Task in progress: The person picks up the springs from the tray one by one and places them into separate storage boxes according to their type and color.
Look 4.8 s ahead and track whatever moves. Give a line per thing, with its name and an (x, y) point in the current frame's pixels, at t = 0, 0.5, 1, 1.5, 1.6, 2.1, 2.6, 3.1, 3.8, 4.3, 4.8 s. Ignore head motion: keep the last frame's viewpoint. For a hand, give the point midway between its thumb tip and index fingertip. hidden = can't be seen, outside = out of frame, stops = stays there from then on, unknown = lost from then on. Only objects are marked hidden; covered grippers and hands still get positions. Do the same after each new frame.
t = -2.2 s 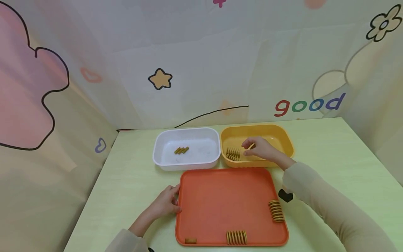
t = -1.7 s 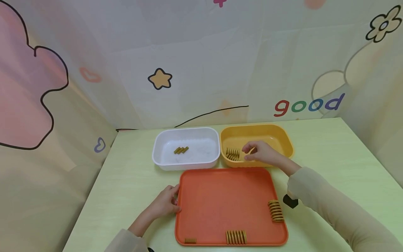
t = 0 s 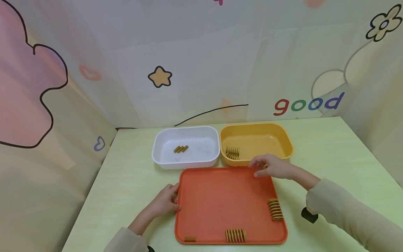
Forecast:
large yellow spring: (275, 209) (275, 209) (275, 209) (275, 209) (275, 209) (275, 209) (275, 209) (275, 209) (269, 208) (266, 206) (267, 203)
right hand: (250, 169) (253, 176) (255, 182) (259, 187) (260, 188) (264, 193) (267, 196) (270, 198) (268, 198) (268, 198) (268, 194)

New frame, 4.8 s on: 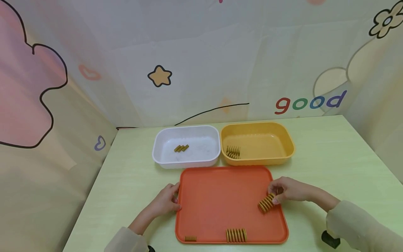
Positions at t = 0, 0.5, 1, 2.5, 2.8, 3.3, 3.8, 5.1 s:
large yellow spring: (268, 203) (266, 196) (265, 189) (260, 166) (259, 162) (255, 158) (253, 155) (251, 145)
right hand: (269, 194) (268, 188) (266, 183) (260, 162) (259, 159) (257, 155) (255, 151) (253, 142)

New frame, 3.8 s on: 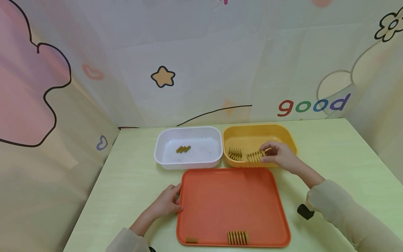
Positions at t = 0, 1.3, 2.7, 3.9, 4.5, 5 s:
large yellow spring: (256, 157) (253, 147) (250, 143) (247, 143) (246, 145) (246, 148)
right hand: (258, 153) (255, 144) (251, 141) (248, 140) stops

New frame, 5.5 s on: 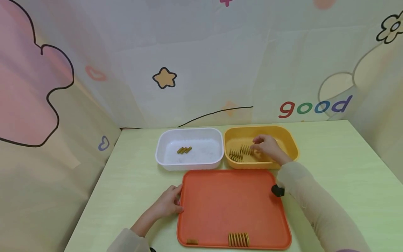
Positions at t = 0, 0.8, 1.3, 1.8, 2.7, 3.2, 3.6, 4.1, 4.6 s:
right hand: (250, 143) (252, 146) (249, 151) (247, 158) (243, 170) (242, 175) (242, 180) (241, 187) (240, 194)

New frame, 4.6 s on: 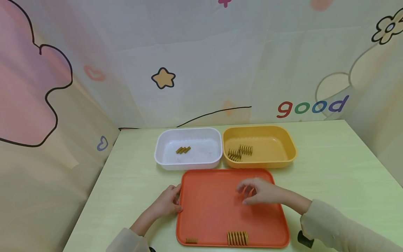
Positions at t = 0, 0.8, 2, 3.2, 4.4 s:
right hand: (239, 193) (238, 205) (240, 224) (240, 231) (239, 227)

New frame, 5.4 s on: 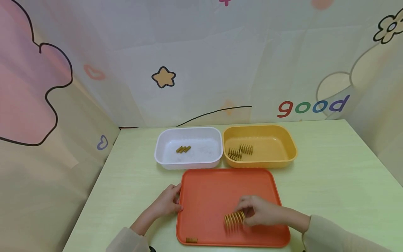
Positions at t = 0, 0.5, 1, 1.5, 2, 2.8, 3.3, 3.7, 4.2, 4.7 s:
large yellow spring: (235, 219) (234, 213) (234, 202) (235, 196) (235, 187) (235, 176) (234, 169) (234, 163) (236, 157) (237, 153)
right hand: (237, 212) (237, 206) (237, 197) (237, 190) (238, 183) (237, 173) (236, 167) (236, 161) (237, 156) (239, 151)

